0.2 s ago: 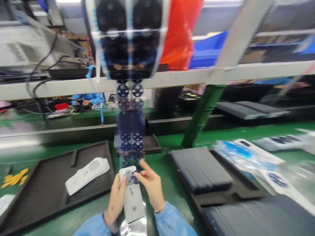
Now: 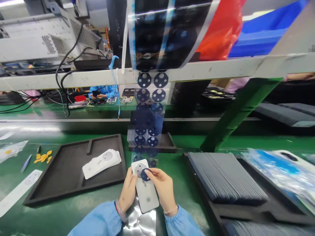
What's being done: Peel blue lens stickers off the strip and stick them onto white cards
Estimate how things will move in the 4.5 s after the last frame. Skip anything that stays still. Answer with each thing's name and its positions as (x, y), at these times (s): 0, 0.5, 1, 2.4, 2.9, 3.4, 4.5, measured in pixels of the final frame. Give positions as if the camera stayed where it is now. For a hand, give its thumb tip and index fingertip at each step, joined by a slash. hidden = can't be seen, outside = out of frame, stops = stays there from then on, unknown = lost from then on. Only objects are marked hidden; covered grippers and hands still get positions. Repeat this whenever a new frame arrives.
white phone-shaped card: (145, 186) (148, 191) (148, 192) (146, 195) (146, 191) stops
left hand: (138, 172)/(139, 166) (142, 177)/(145, 168) stops
right hand: (146, 171)/(148, 169) (147, 172)/(149, 172) (147, 172)/(149, 173) (147, 172)/(146, 175) (138, 177)/(140, 179) (145, 170)/(147, 169) (145, 172)/(147, 170)

